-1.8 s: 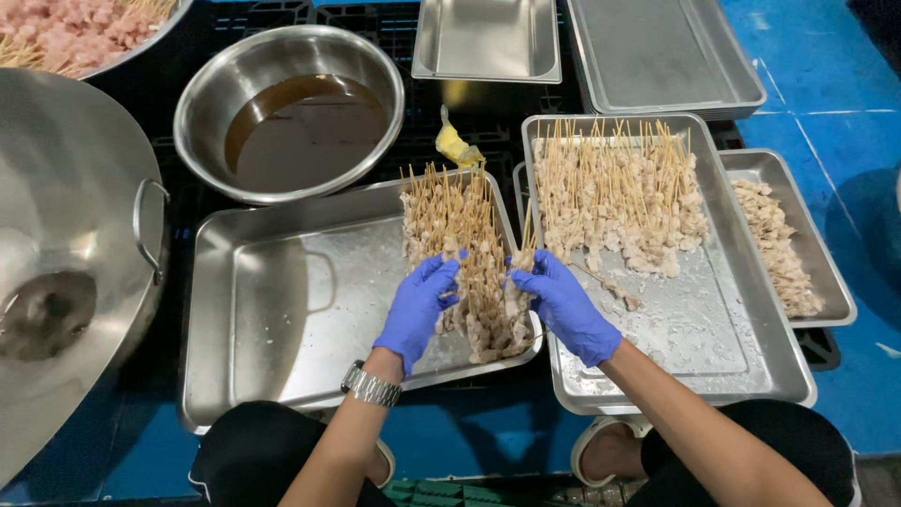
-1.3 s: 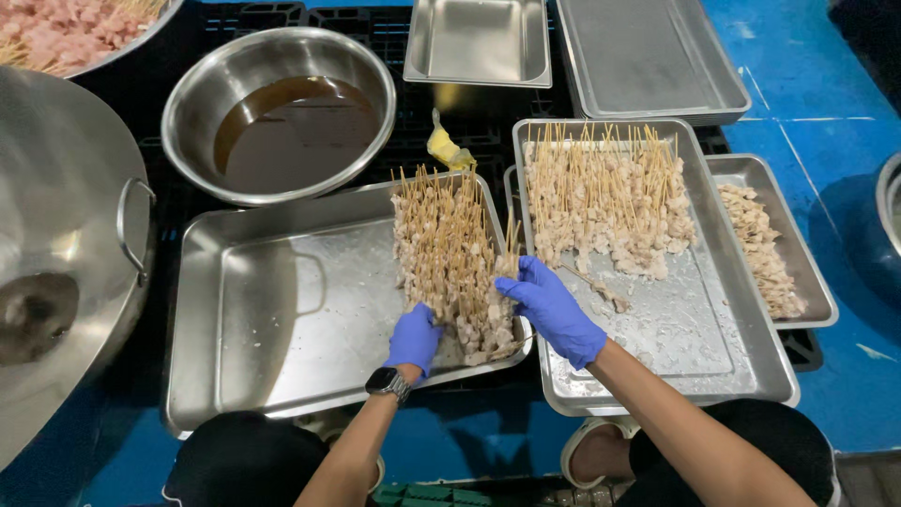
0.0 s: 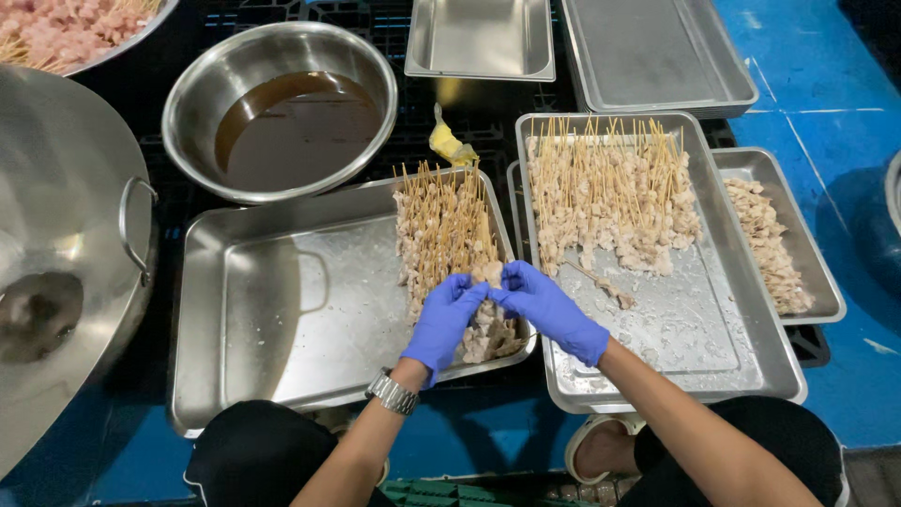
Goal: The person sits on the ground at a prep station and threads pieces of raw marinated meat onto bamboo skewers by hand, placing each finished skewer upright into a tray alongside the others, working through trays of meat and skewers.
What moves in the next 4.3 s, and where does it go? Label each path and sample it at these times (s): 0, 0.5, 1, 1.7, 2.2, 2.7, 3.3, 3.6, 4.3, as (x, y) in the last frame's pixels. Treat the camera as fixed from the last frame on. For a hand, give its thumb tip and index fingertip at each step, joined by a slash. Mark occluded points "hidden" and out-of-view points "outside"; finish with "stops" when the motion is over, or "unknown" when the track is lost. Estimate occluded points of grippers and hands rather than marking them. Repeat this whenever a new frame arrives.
small bunch of meat skewers: (489, 276) (502, 285) (503, 282) (500, 281) (494, 277) (498, 278) (492, 277) (493, 275) (490, 301)
single meat skewer: hidden hidden hidden hidden hidden hidden (507, 270) (514, 271) (536, 308)
left hand: (485, 284)/(485, 281) (509, 312)/(502, 284) (503, 304)/(497, 270) (506, 313)/(494, 269) (500, 298)/(492, 273) (497, 295)/(484, 275) (488, 287)/(482, 271) (483, 284)/(485, 272) (491, 292)/(498, 288)
right hand: (499, 292)/(496, 280) (508, 299)/(499, 278) (508, 295)/(502, 270) (510, 281)/(503, 264) (510, 288)/(505, 262) (504, 287)/(510, 266) (496, 308)/(496, 244) (506, 299)/(497, 247) (513, 275)/(503, 279)

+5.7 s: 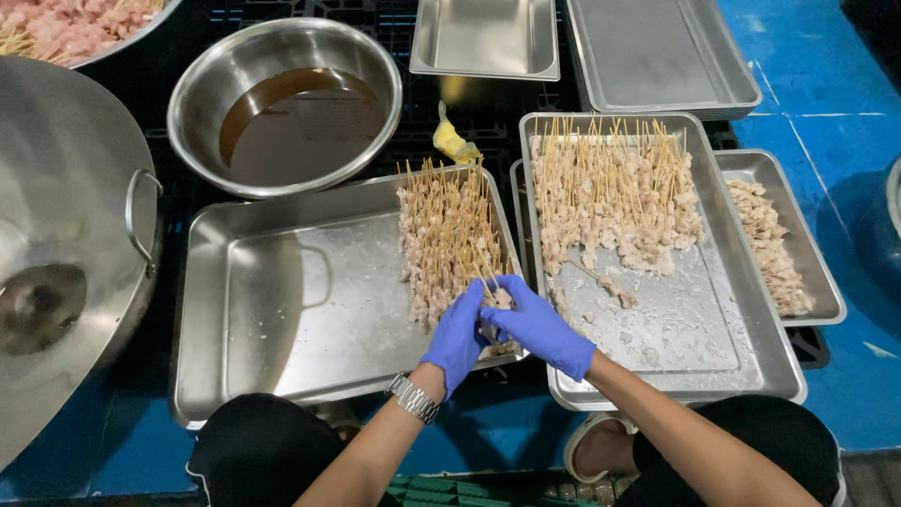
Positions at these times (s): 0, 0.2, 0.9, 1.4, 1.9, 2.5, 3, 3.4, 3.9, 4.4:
small bunch of meat skewers: (494, 300) (494, 304) (478, 295) (439, 304) (437, 302) (436, 295) (438, 302) hidden hidden hidden
single meat skewer: (611, 287) (611, 287) (611, 287) (611, 287) (611, 287) (611, 287) (611, 287) (611, 287) (606, 288) (572, 295)
left hand: (475, 283)/(494, 288) (474, 287)/(486, 282) (480, 286)/(488, 277) (447, 326)/(424, 306) (461, 318)/(437, 299) (448, 311)/(444, 291) (433, 284)/(435, 272) (432, 289)/(418, 273) (429, 327)/(418, 324) (433, 316)/(418, 305)
right hand: (488, 311)/(489, 287) (501, 299)/(492, 274) (499, 304)/(487, 278) (500, 295)/(497, 282) (497, 296)/(494, 285) (495, 302)/(493, 290) (495, 303)/(493, 291) (514, 284)/(511, 273) (602, 282)/(608, 273) (556, 293)/(565, 289)

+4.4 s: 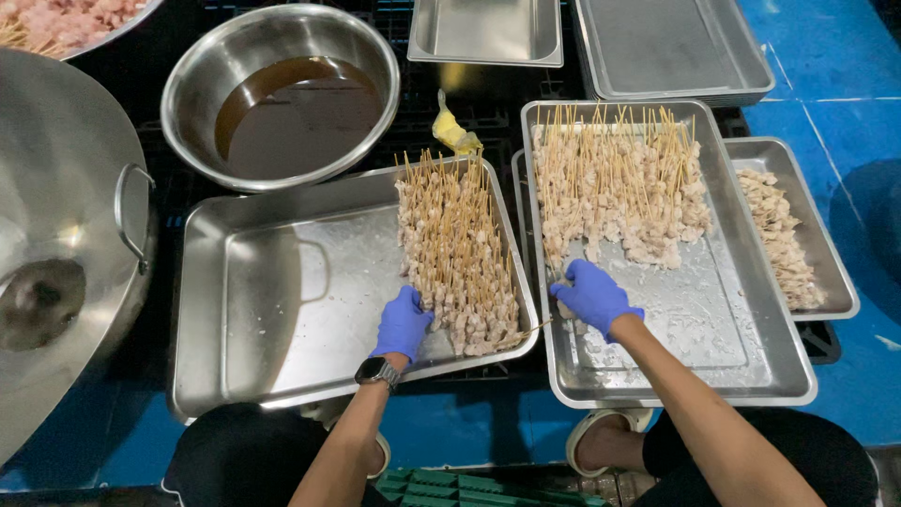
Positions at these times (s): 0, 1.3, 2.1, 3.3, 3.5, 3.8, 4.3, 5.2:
single meat skewer: (574, 289) (533, 266) (444, 300) hidden hidden hidden hidden hidden
single meat skewer: (565, 304) (525, 281) (438, 302) hidden hidden hidden hidden hidden
left hand: (434, 310)/(419, 299) (416, 304)/(407, 297) (449, 322)/(437, 320) (453, 328)/(431, 323) (446, 327)/(419, 320) (427, 305)/(405, 289) (429, 302)/(406, 285) (432, 300)/(409, 283)
right hand: (559, 287)/(567, 282) (527, 262)/(523, 254) (484, 298)/(487, 268) (658, 194)/(651, 187) (678, 197)/(679, 194) (665, 218)/(700, 213) (611, 241)/(677, 231) (628, 232)/(646, 229)

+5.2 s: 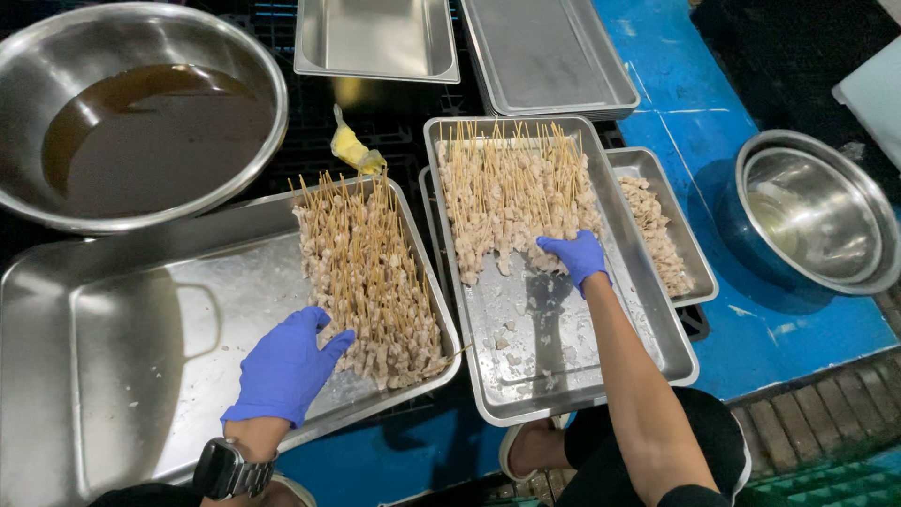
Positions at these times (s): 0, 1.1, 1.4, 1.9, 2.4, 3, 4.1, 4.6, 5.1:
large bunch of meat skewers: (549, 244) (543, 251) (552, 260) (518, 322) (525, 313) stops
small clump of meat skewers: hidden hidden hidden hidden hidden hidden hidden (547, 297) (559, 310)
right hand: (538, 241)/(553, 236) (543, 232)/(537, 232) (554, 241)/(544, 239) (536, 332)/(534, 318) (543, 320)/(542, 308) (547, 317)/(551, 303) (526, 307)/(545, 303) (538, 301)/(550, 292) (550, 298)/(557, 293)

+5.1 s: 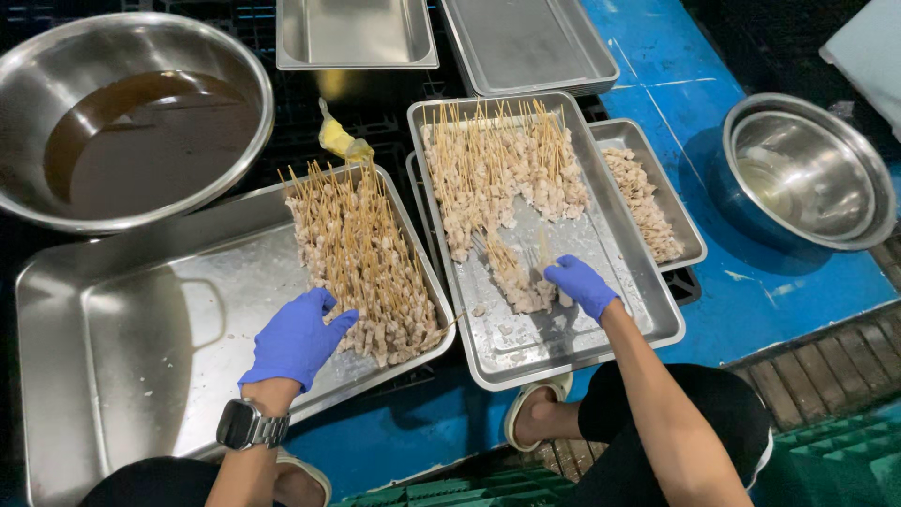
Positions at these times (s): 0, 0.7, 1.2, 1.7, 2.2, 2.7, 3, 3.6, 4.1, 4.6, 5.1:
small clump of meat skewers: (555, 283) (457, 287) (438, 283) (434, 279) (434, 283) (422, 293) (422, 289) (423, 288) (427, 291) (422, 299) (425, 305)
left hand: (353, 317)/(329, 302) (441, 311)/(441, 297) (433, 307)/(430, 298) (427, 304)/(419, 293) (416, 294)/(422, 283) (383, 279)/(414, 284) (407, 293)/(419, 289) (425, 302)/(425, 288) (419, 295)/(428, 283) (387, 280)/(420, 279) (395, 283)/(422, 287)
right hand: (545, 271)/(552, 267) (460, 279)/(447, 275) (445, 299)/(433, 278) (438, 291)/(436, 283) (451, 267)/(435, 279) (438, 282)/(430, 279) (438, 282)/(424, 277) (441, 293)/(429, 277) (435, 290)/(426, 281) (439, 284)/(422, 277) (448, 278)/(433, 275)

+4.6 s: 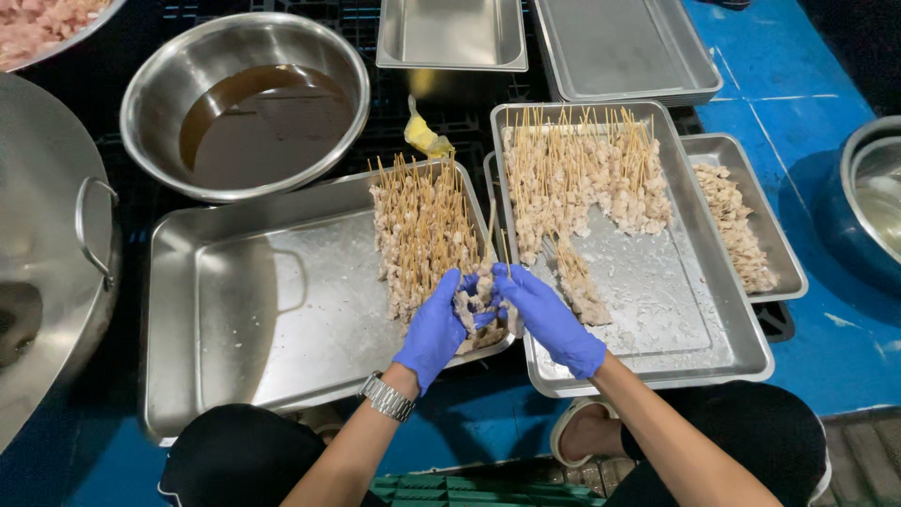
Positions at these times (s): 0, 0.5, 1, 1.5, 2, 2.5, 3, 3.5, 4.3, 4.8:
large bunch of meat skewers: (580, 286) (580, 286) (580, 286) (580, 286) (580, 286) (580, 286) (574, 277) (582, 284) (568, 266) (465, 269)
small clump of meat skewers: (483, 296) (485, 302) (476, 304) (423, 306) (422, 310) (423, 306) hidden hidden hidden hidden
left hand: (452, 273)/(483, 276) (459, 277)/(484, 284) (483, 308)/(489, 305) (441, 325)/(436, 308) (437, 333)/(428, 318) (435, 332)/(423, 322) (441, 332)/(418, 322) (464, 325)/(454, 332) (460, 318)/(446, 312) (471, 294)/(464, 274)
right hand: (503, 283)/(486, 274) (512, 278)/(497, 274) (510, 275)/(492, 268) (519, 268)/(498, 270) (525, 265)/(505, 267) (578, 238)/(573, 235) (556, 296)/(587, 277) (568, 283)/(592, 271) (560, 245)/(560, 241) (481, 281)/(481, 261)

